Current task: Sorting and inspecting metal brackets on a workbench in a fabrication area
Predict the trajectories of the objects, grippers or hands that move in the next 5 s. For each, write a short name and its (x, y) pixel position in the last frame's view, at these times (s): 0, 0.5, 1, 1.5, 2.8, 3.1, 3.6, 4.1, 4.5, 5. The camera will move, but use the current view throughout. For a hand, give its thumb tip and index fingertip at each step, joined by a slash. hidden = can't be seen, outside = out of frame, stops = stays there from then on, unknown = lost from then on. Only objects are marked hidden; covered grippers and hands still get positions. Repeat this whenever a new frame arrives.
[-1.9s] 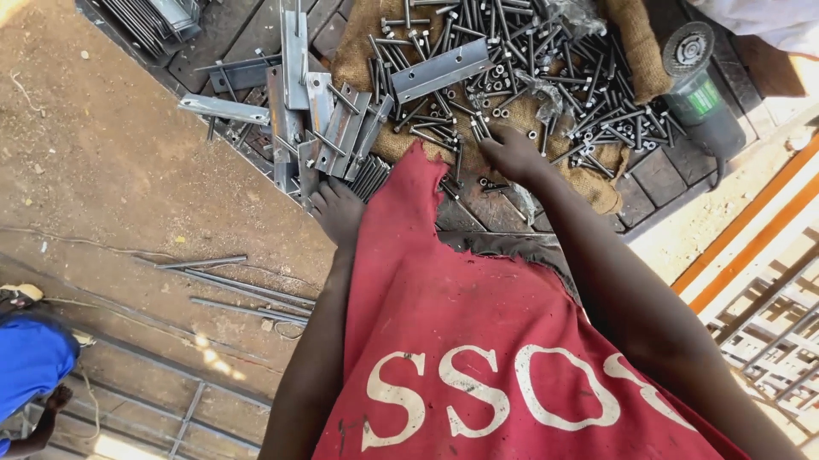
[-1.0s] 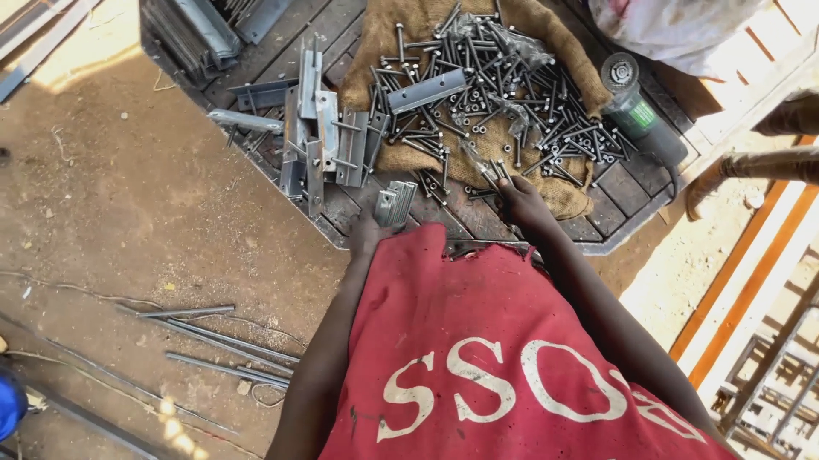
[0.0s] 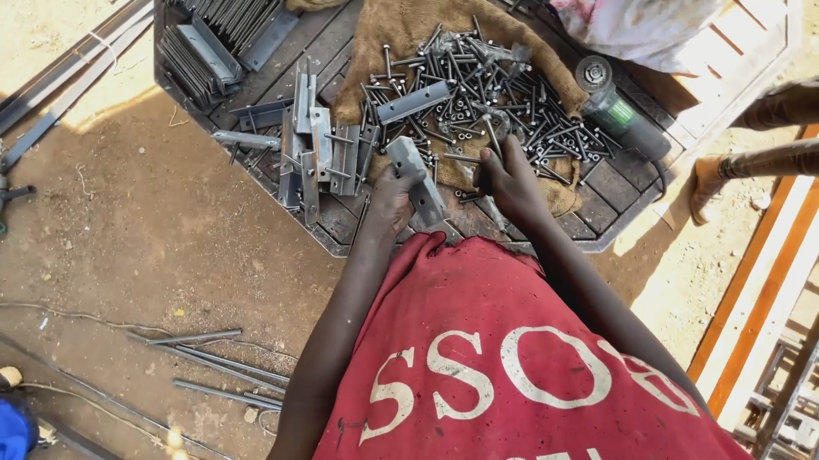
steel angle bracket with two holes: (417, 181) (460, 175) (442, 200) (422, 220) (410, 213) (402, 217) (382, 222) (408, 214) (393, 216) (376, 182)
small bunch of steel bolts: (489, 141) (471, 136) (420, 168) (408, 213) (436, 224) (422, 230) (399, 242) (425, 228) (414, 225) (386, 193)
left hand: (425, 172)/(411, 164) (463, 175)/(462, 164) (429, 198)/(427, 192) (408, 226)/(409, 224) (393, 232)/(392, 234) (382, 234)/(382, 234) (376, 247)/(376, 244) (390, 233)/(387, 229) (374, 227)/(372, 225) (377, 182)/(382, 195)
right hand: (485, 152)/(482, 154) (471, 143)/(488, 142) (413, 180)/(427, 170) (409, 234)/(403, 228) (437, 242)/(436, 232) (416, 244)/(412, 238) (394, 285)/(395, 259) (414, 249)/(416, 237) (427, 217)/(430, 212) (429, 219)/(427, 208)

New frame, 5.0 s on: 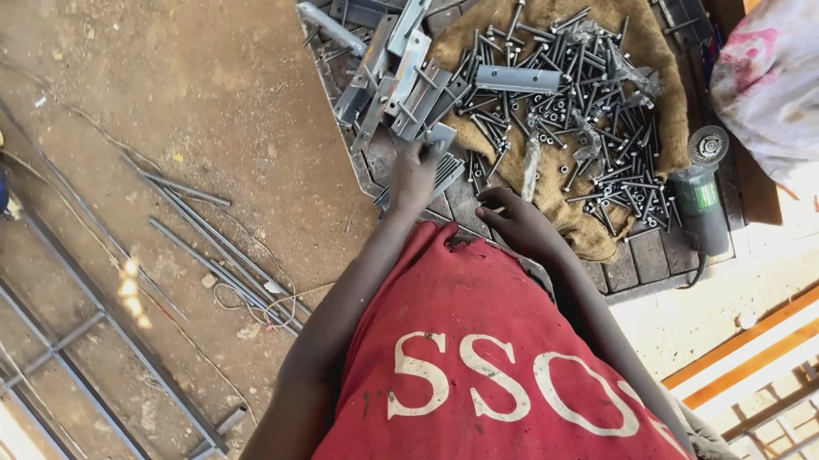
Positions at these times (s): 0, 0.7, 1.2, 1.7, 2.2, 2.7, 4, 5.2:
steel angle bracket with two holes: (436, 141) (430, 95) (422, 111) (422, 111) (422, 111) (422, 111) (422, 111) hidden
steel angle bracket with two holes: hidden hidden hidden hidden hidden (415, 164) (373, 245) (40, 328)
small bunch of steel bolts: (437, 154) (424, 90) (415, 112) (415, 112) (415, 112) (415, 112) (415, 112) hidden
pair of steel bolts: hidden hidden hidden hidden hidden (513, 130) (380, 227) outside
left hand: (444, 147)/(440, 161) (439, 123)/(424, 114) (424, 169)/(411, 162) (413, 179)/(394, 178) (404, 178)/(400, 175) (405, 179)/(392, 173) (351, 236)/(360, 240) (13, 334)/(29, 323)
right hand: (477, 211)/(479, 198) (501, 195)/(505, 193) (525, 151)/(527, 151) (492, 136)/(495, 120) (490, 166)/(496, 172) (502, 139)/(499, 142) (393, 228)/(389, 230) outside

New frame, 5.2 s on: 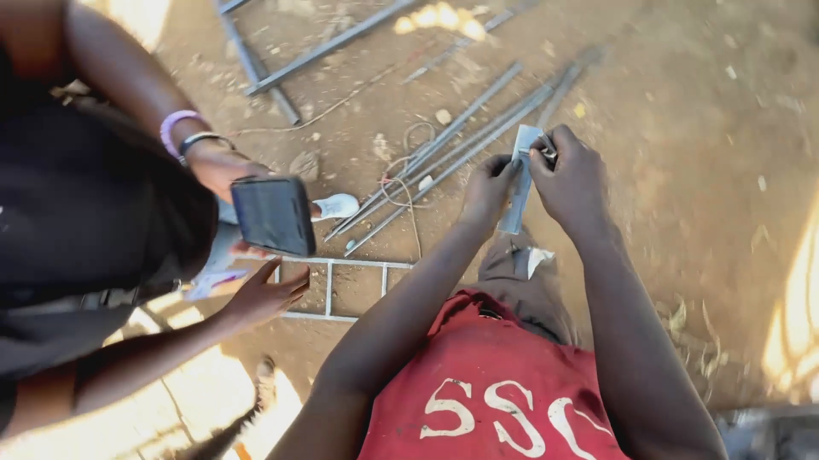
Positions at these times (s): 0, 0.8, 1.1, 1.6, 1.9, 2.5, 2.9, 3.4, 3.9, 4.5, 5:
steel angle bracket with two holes: (520, 179) outside outside outside outside outside outside outside outside outside outside
pair of steel bolts: (543, 151) outside outside outside outside outside outside outside outside outside outside
left hand: (524, 161)/(524, 161) outside outside outside outside outside outside outside outside outside outside
right hand: (538, 154)/(539, 151) outside outside outside outside outside outside outside outside outside outside

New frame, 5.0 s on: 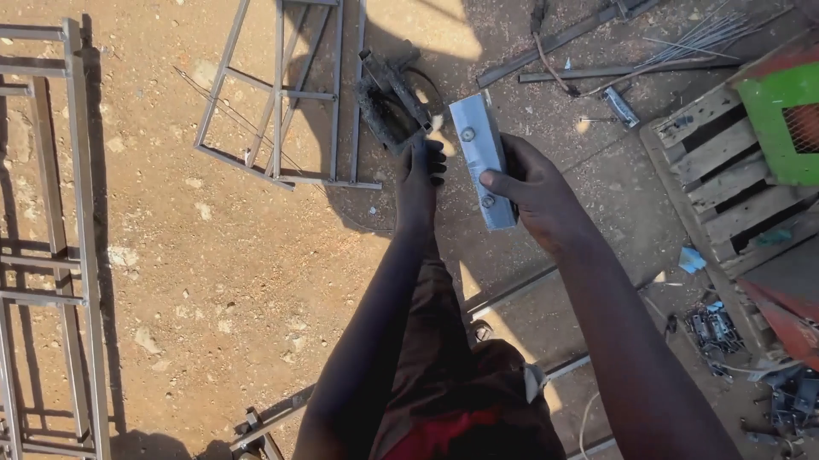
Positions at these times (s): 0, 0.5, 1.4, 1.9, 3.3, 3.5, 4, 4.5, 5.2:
steel angle bracket with two holes: (484, 162) (474, 78) (561, 299) outside outside outside outside outside outside
dark spatter-covered welding jig: (395, 100) (414, 131) (430, 129) (541, 235) (663, 407) (662, 391) (667, 420) (686, 441) outside
pair of steel bolts: (479, 167) (470, 84) (558, 296) outside outside outside outside outside outside
left hand: (416, 141)/(442, 148) (387, 62)/(382, 60) (461, 118)/(448, 116) (593, 278)/(603, 261) outside (755, 457)/(743, 444) outside/(756, 459) outside outside
right hand: (473, 176)/(480, 136) (471, 82)/(472, 71) (566, 298)/(569, 292) outside outside outside outside outside outside

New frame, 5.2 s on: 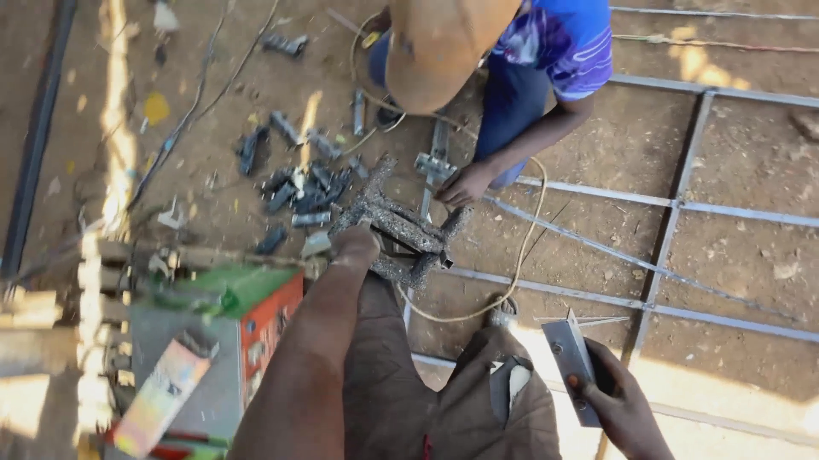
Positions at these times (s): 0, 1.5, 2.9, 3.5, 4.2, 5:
steel angle bracket with two holes: (575, 371) (382, 189) (341, 52) (358, 76) stops
dark spatter-covered welding jig: (399, 230) (365, 125) (359, 128) stops
pair of steel bolts: (568, 374) hidden (343, 57) (360, 79) stops
left hand: (367, 244)/(360, 253) (360, 90)/(356, 94) (319, 44)/(326, 49) (337, 69)/(341, 76) (344, 89)/(350, 77) (341, 109)/(343, 115)
right hand: (569, 378)/(571, 343) (368, 187)/(389, 178) (348, 44)/(351, 31) (369, 61)/(381, 62) (348, 85)/(351, 75) (315, 81)/(307, 76)

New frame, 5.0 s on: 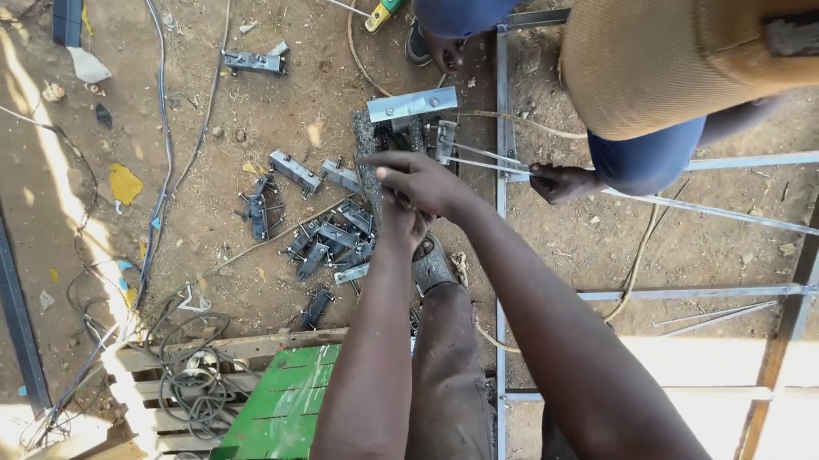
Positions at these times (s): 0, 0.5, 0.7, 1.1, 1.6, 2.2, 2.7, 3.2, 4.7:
left hand: (407, 175)/(414, 184) (367, 84)/(379, 121) (376, 97)/(371, 105) (369, 124)/(370, 125) (369, 116)/(367, 122) (362, 90)/(366, 119) (396, 280)/(388, 293) outside unknown
right hand: (382, 168)/(361, 158) (455, 72)/(454, 104) (449, 82)/(459, 97) (438, 107)/(442, 112) (439, 103)/(444, 109) (442, 94)/(447, 91) (567, 342)/(574, 325) outside unknown

